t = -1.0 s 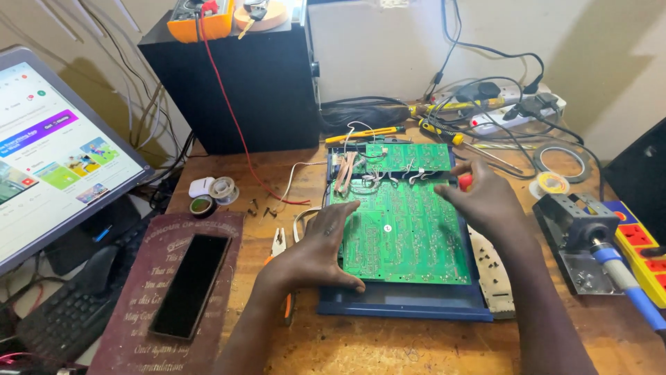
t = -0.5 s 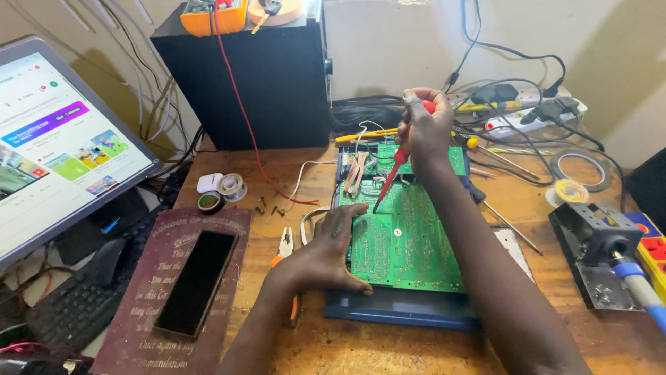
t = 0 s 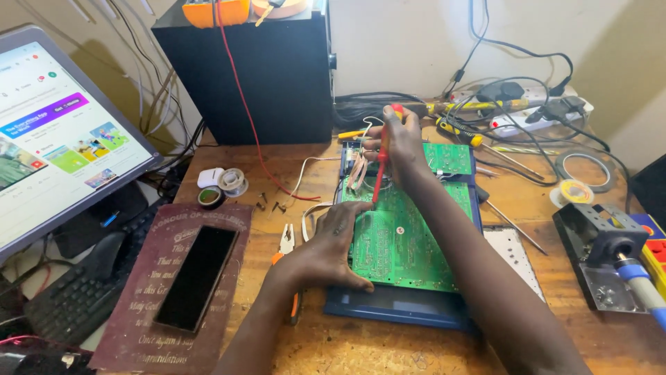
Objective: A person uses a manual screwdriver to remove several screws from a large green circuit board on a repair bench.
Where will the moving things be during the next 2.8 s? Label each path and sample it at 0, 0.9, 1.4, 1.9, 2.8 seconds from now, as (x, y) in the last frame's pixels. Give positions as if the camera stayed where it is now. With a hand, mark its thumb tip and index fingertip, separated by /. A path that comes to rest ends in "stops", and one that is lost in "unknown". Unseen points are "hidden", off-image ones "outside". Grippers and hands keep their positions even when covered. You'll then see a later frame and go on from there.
red and yellow screwdriver: (384, 154) (366, 156) (363, 154) (361, 147) (363, 154)
left hand: (371, 296)/(372, 207) (374, 298)/(367, 210) (373, 297)/(362, 201) (367, 298)/(356, 197) (370, 289)/(358, 204)
right hand: (386, 106)/(392, 112) (369, 148)/(369, 152) (364, 150)/(368, 150) (355, 161)/(366, 141) (354, 162)/(364, 146)

